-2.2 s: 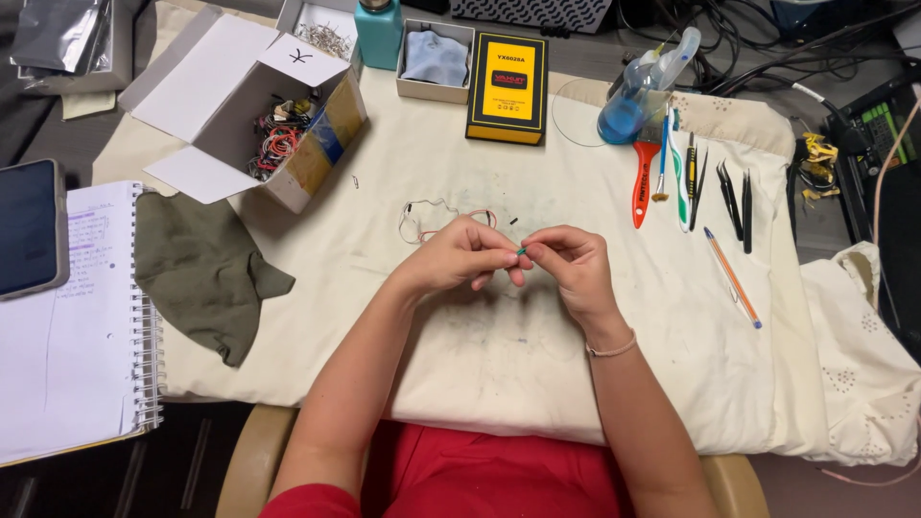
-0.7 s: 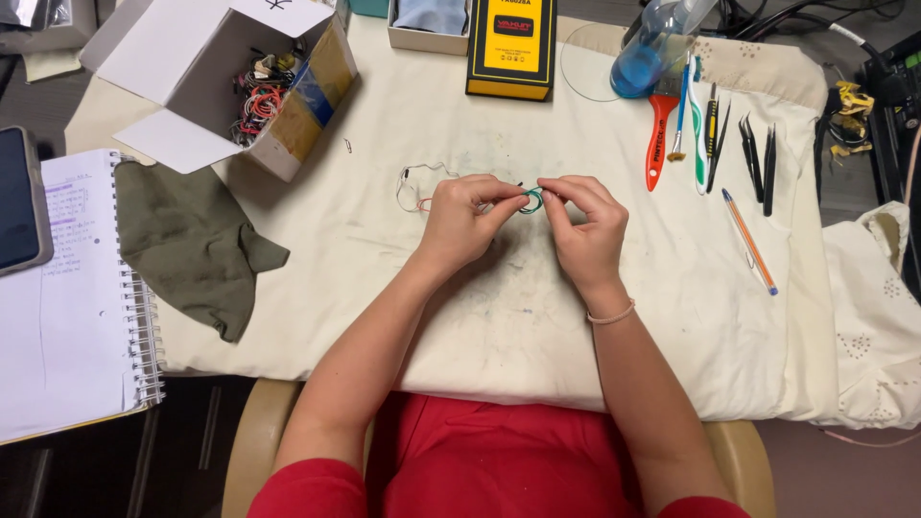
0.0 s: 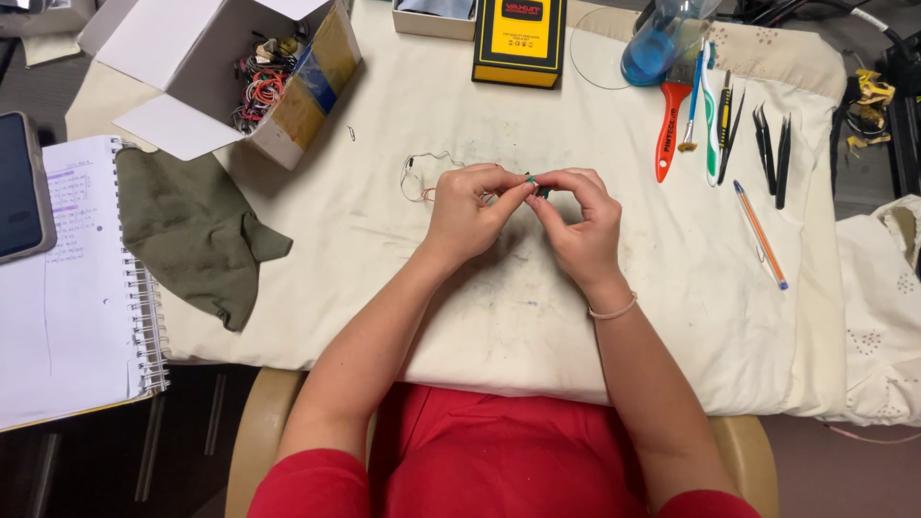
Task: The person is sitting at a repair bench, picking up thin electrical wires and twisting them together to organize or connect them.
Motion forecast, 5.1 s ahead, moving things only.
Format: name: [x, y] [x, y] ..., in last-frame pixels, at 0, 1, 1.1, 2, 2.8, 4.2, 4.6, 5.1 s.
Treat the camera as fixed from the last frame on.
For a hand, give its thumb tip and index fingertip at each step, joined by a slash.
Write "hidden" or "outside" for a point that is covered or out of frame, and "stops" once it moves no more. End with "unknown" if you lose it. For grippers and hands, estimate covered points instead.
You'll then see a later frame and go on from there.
green jumper wire: [535, 186] [520, 175] [520, 173] [542, 186] [539, 186] hidden hidden hidden
orange jumper wire: [429, 193] [429, 193] [429, 193] [429, 193] [429, 193] [429, 193] [514, 178] [537, 179]
left hand: [527, 186]/[534, 184] [510, 171]/[514, 171] [507, 170]/[512, 170] [531, 181]/[538, 176] [532, 178]/[537, 171] [469, 148]/[479, 145] [495, 169]/[490, 183] [526, 192]/[517, 206]
right hand: [528, 195]/[537, 179] [566, 184]/[563, 173] [545, 190]/[546, 177] [555, 189]/[558, 167] [552, 185]/[540, 193] [492, 229]/[482, 210] [569, 171]/[574, 164] [561, 178]/[552, 178]

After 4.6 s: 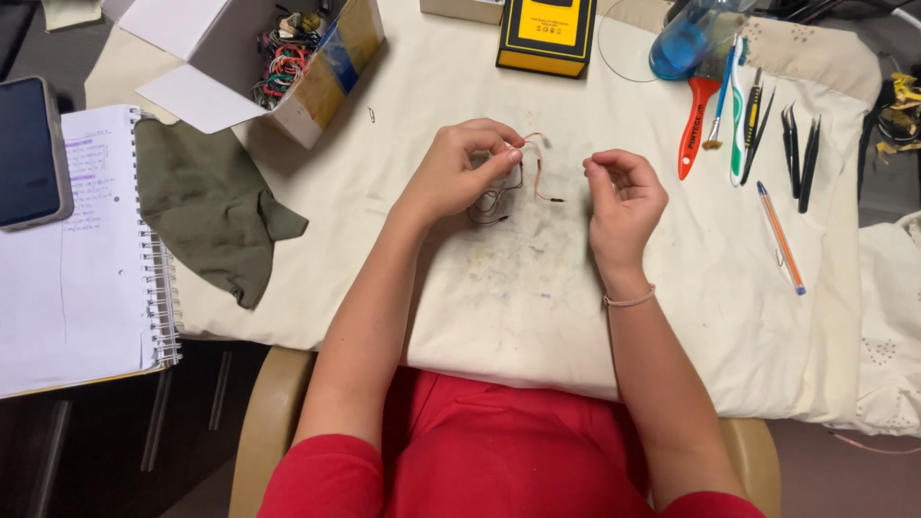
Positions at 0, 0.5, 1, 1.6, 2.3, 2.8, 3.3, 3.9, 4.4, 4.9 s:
orange jumper wire: [537, 167] [570, 165] [628, 159] [594, 137] [559, 179] [590, 196] [589, 196] [561, 166] [566, 205] [561, 211]
left hand: [518, 156]/[512, 171] [548, 181]/[538, 195] [526, 176]/[523, 188] [537, 171]/[525, 190] [533, 152]/[544, 138] [554, 216]/[566, 229] [546, 201]/[555, 217] [543, 169]/[544, 172] [550, 221]/[560, 220] [547, 233]/[544, 227]
right hand: [591, 162]/[597, 156] [584, 169]/[575, 169] [751, 160]/[744, 145] [582, 179]/[610, 130] [535, 201]/[534, 199] [577, 175]/[567, 173] [564, 193]/[567, 191] [548, 191]/[542, 187] [553, 198]/[547, 194] [545, 208]/[539, 200]

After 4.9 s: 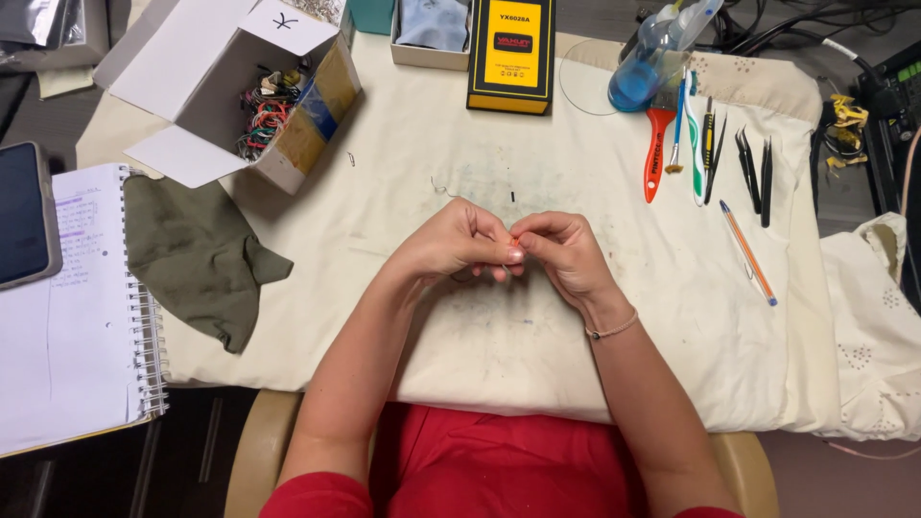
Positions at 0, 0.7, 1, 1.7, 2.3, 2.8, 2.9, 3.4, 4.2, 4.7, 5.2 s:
orange jumper wire: [515, 245] [527, 215] [527, 213] [528, 210] [532, 205] [517, 193] [521, 195] [535, 203] [536, 208] [526, 202] [501, 179]
left hand: [521, 261]/[519, 256] [532, 210]/[529, 218] [524, 215]/[523, 201] [520, 209]/[525, 202] [518, 207]/[523, 201] [504, 191]/[511, 186] [510, 194]/[516, 188] [527, 200]/[529, 193] [531, 209]/[536, 201] [521, 202]/[527, 195] [490, 181]/[490, 171]
right hand: [520, 237]/[513, 230] [530, 206]/[526, 207] [533, 201]/[534, 202] [537, 204]/[537, 194] [516, 215]/[544, 195] [537, 205]/[545, 207] [540, 203]/[543, 205] [534, 207]/[537, 197] [537, 215]/[557, 193] [531, 209]/[532, 199] [508, 222]/[519, 179]

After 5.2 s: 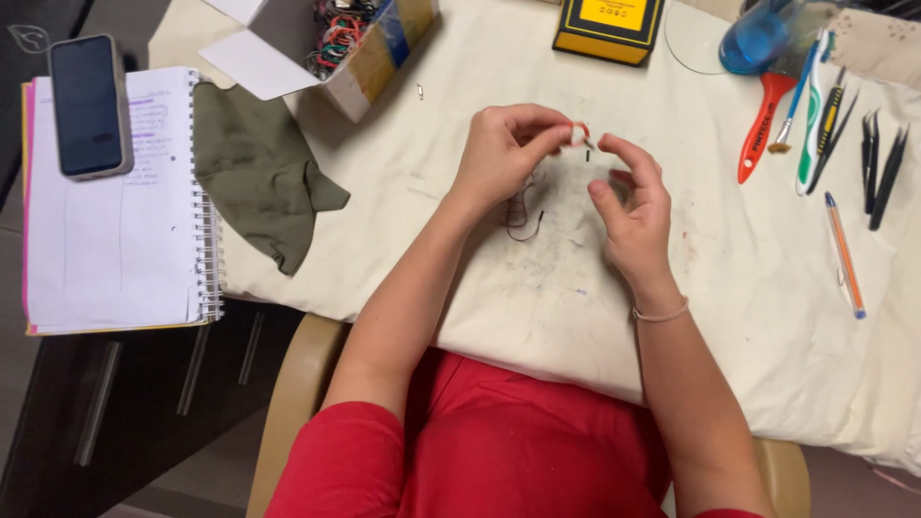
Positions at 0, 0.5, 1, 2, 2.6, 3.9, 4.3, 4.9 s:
orange jumper wire: [581, 134] [349, 29] stops
white jumper wire: [521, 138] [521, 138] [521, 138] [509, 165] [626, 192] [653, 200] [608, 170] [628, 162]
left hand: [576, 133]/[577, 122] [363, 30]/[345, 22] [515, 108]/[528, 98] [492, 138]/[495, 143] [607, 167]/[609, 146] [611, 221]/[606, 246] [586, 139]/[600, 125] [603, 166]/[629, 159]
right hand: [586, 182]/[608, 136] [577, 221]/[534, 201] [573, 215]/[528, 192] [602, 195]/[583, 164] [621, 167]/[605, 167] [660, 164]/[642, 183] [582, 198]/[593, 228] [611, 174]/[595, 183]

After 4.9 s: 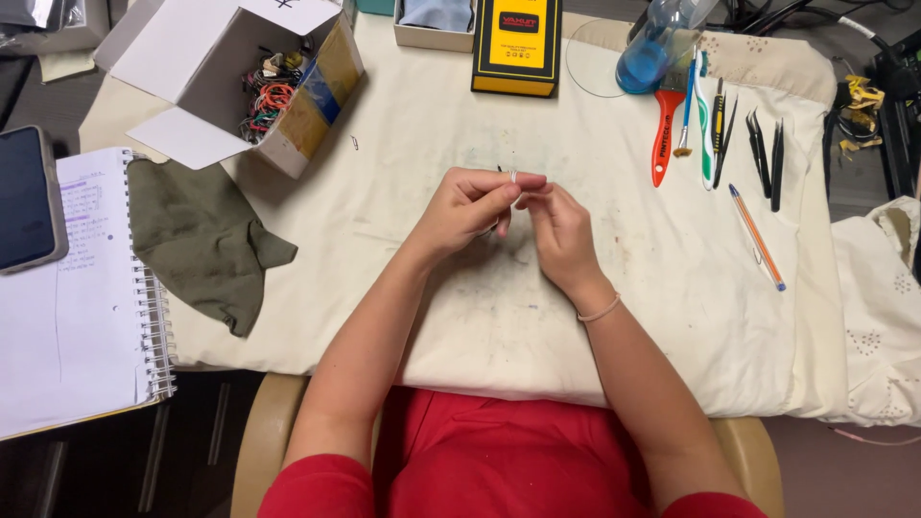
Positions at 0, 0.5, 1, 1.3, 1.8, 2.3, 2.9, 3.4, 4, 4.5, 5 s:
white jumper wire: [515, 184] [528, 198] [530, 231] [540, 211] [532, 204] [537, 202] [539, 211] [532, 198] stops
left hand: [520, 189]/[541, 180] [526, 197]/[528, 227] [537, 248]/[548, 247] [544, 225]/[551, 217] [531, 212]/[541, 213] [536, 190]/[538, 206] [536, 205]/[545, 190] [522, 191]/[524, 183] [530, 200]/[533, 192] [521, 192]/[531, 189] [527, 192]/[534, 190]
right hand: [531, 195]/[520, 205] [537, 196]/[539, 193] [532, 230]/[541, 223] [546, 202]/[553, 204] [536, 201]/[534, 194] [540, 197]/[543, 199] [544, 190]/[546, 186] [535, 195]/[551, 182] [541, 193]/[531, 192] [523, 215]/[528, 203] [533, 193]/[538, 190]

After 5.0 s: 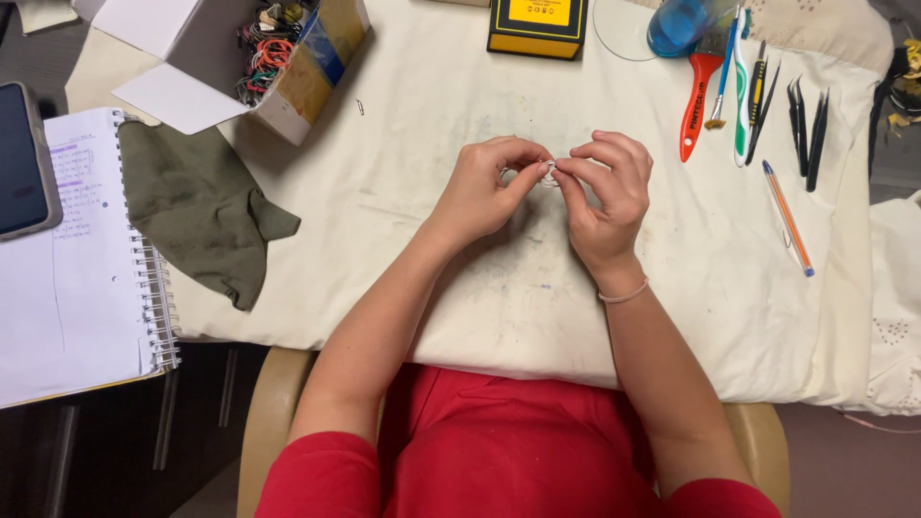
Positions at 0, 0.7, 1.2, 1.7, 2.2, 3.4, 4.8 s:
white jumper wire: [550, 173] [554, 181] [551, 174] [556, 176] [502, 105] hidden hidden
brown jumper wire: [507, 174] [507, 174] [507, 174] [507, 174] [507, 174] [554, 159] [608, 136]
left hand: [546, 165]/[554, 163] [549, 172]/[554, 173] [550, 165]/[555, 164] [546, 173]/[551, 168] [495, 113]/[492, 106] [544, 173]/[549, 173] [537, 172]/[531, 192]
right hand: [552, 167]/[558, 163] [562, 160]/[563, 149] [560, 166]/[552, 159] [561, 164]/[552, 178] [567, 161]/[565, 134] [581, 153]/[583, 149] [551, 168]/[546, 135]

